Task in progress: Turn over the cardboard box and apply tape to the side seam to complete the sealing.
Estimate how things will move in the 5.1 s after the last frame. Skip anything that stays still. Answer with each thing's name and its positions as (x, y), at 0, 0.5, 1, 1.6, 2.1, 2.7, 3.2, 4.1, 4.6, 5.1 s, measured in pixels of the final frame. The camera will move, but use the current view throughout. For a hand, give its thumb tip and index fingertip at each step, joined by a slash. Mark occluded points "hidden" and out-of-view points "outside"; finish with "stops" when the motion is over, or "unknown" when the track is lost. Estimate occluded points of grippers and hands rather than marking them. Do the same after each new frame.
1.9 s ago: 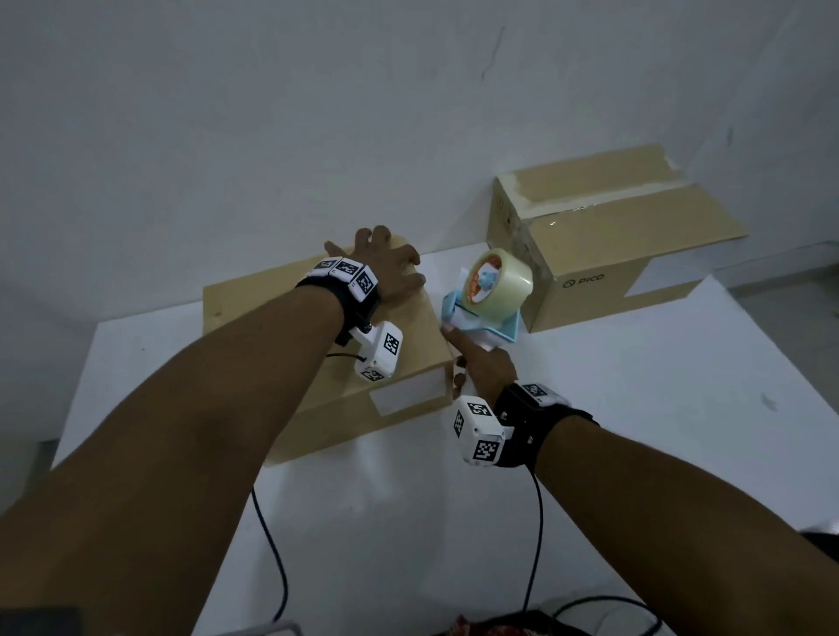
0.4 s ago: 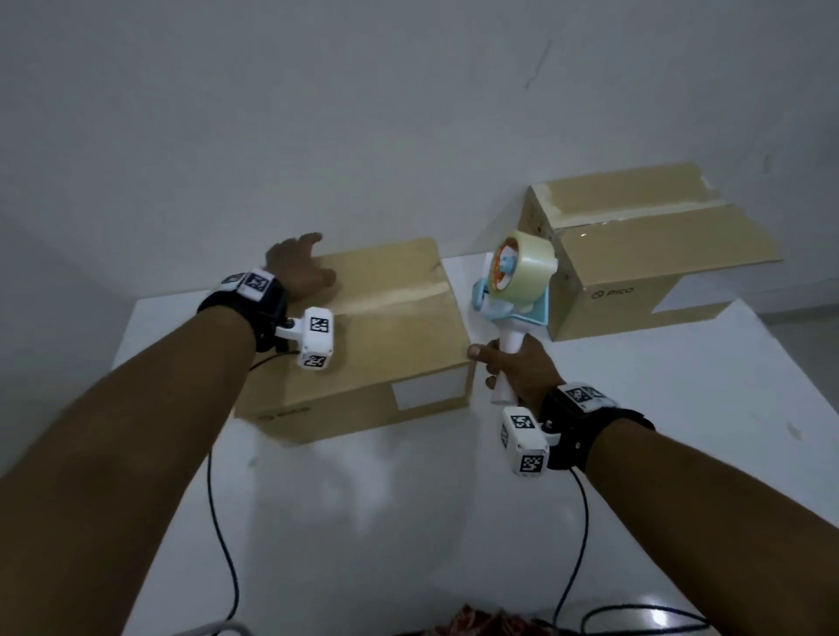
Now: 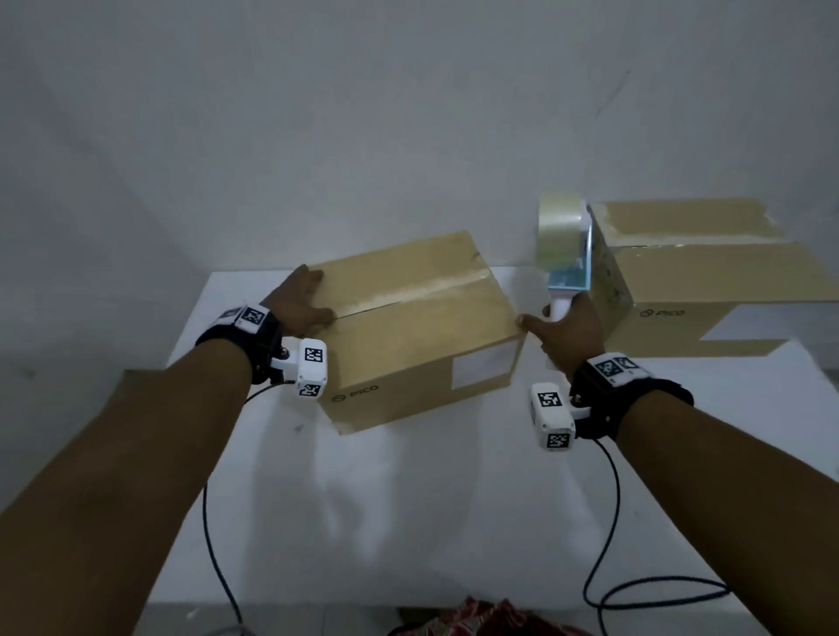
brown cardboard box: (413, 328) (427, 339) (450, 326) (499, 312) stops
blue tape dispenser with clear tape roll: (566, 256) (487, 274) (506, 261) (467, 262) (468, 271) (462, 280) (454, 278) (464, 280) (486, 274) (476, 279)
left hand: (335, 317)/(313, 271) (370, 335)/(331, 287) (403, 371)/(373, 304) (407, 332)/(418, 329) (427, 313)/(437, 324) (445, 322)/(444, 328) (435, 328)/(413, 318) (434, 330)/(413, 299) (397, 342)/(406, 334) (421, 328)/(423, 331)
right hand: (515, 315)/(550, 308) (481, 329)/(488, 323) (503, 311)/(511, 307) (477, 316)/(476, 321) (477, 332)/(484, 340) (479, 339)/(492, 350) (472, 337)/(479, 345) (474, 343)/(482, 354) (488, 338)/(491, 348) (482, 344)/(491, 354)

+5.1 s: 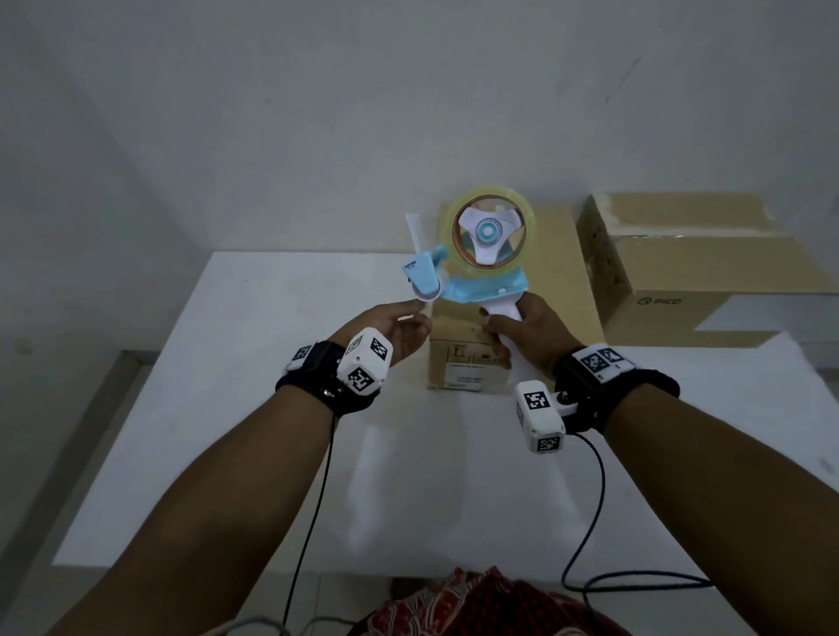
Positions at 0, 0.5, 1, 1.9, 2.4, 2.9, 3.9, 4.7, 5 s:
brown cardboard box: (514, 294) (514, 294) (514, 294) (514, 294) (514, 294) (492, 290) stops
blue tape dispenser with clear tape roll: (481, 260) (497, 286) (522, 290) (512, 294) (553, 302) (513, 290) (575, 306) (605, 309) (635, 318)
left hand: (425, 307)/(427, 310) (413, 325)/(414, 325) (424, 326)/(417, 309) (451, 328)/(456, 306) (438, 322)/(455, 305) (437, 304)/(433, 280) (435, 303)/(425, 276) (456, 312)/(462, 296) (458, 329)/(463, 295)
right hand: (485, 323)/(493, 334) (524, 338)/(537, 344) (541, 332)/(559, 343) (538, 335)/(557, 350) (578, 345)/(596, 353) (541, 333)/(566, 346) (586, 352)/(597, 348) (609, 352)/(625, 351) (632, 362)/(644, 367)

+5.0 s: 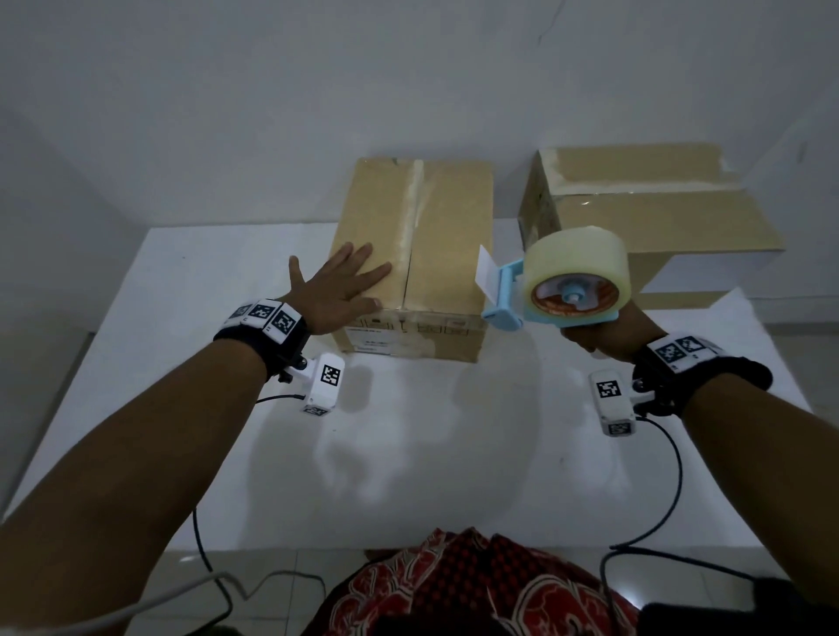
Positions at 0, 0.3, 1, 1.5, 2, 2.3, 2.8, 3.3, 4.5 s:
brown cardboard box: (414, 257) (415, 258) (414, 262) (408, 268) (402, 273) (401, 273) (398, 271) (394, 273) (387, 275)
blue tape dispenser with clear tape roll: (564, 285) (575, 293) (558, 312) (563, 346) (551, 363) (539, 370) (532, 377) (535, 377) (517, 391)
left hand: (383, 302)/(390, 267) (385, 305)/(390, 266) (389, 318)/(391, 272) (380, 303)/(386, 277) (367, 310)/(376, 284) (366, 310)/(377, 284) (368, 319)/(377, 280) (365, 324)/(368, 290) (333, 321)/(348, 302)
right hand: (563, 331)/(569, 335) (575, 339)/(586, 336) (579, 344)/(588, 336) (597, 359)/(593, 338) (571, 394)/(579, 382) (571, 397)/(577, 390) (570, 419)/(574, 397) (581, 410)/(581, 374) (450, 328)/(436, 303)

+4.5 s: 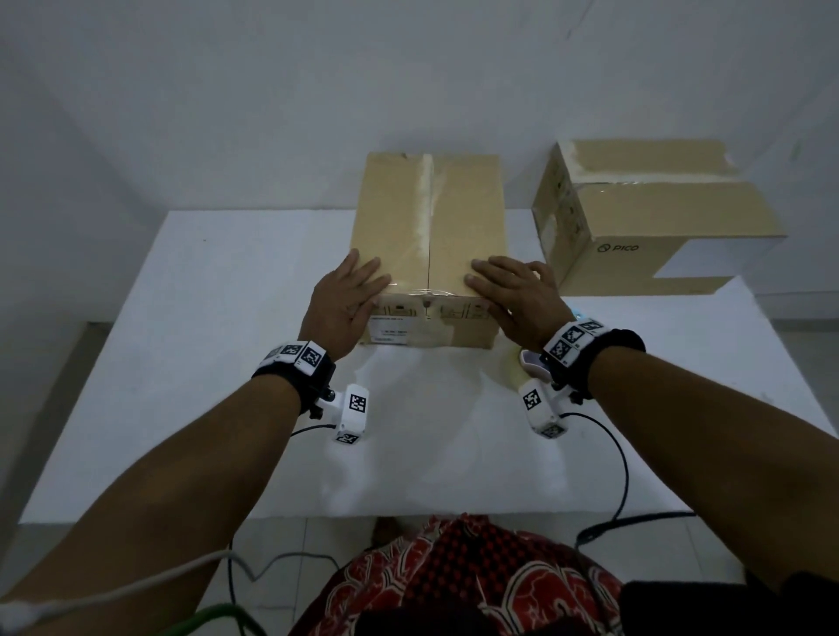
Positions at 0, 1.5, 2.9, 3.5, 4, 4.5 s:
brown cardboard box: (429, 249) (434, 244) (412, 245) (405, 240) (436, 227) (478, 218)
left hand: (372, 295)/(384, 278) (347, 294)/(350, 285) (392, 271)/(313, 268) (364, 265)/(325, 248) (375, 240)/(349, 219) (431, 234)/(383, 198)
right hand: (485, 302)/(469, 280) (438, 299)/(447, 298) (457, 260)/(469, 263) (483, 207)/(509, 197) (517, 252)/(534, 210) (547, 256)/(570, 233)

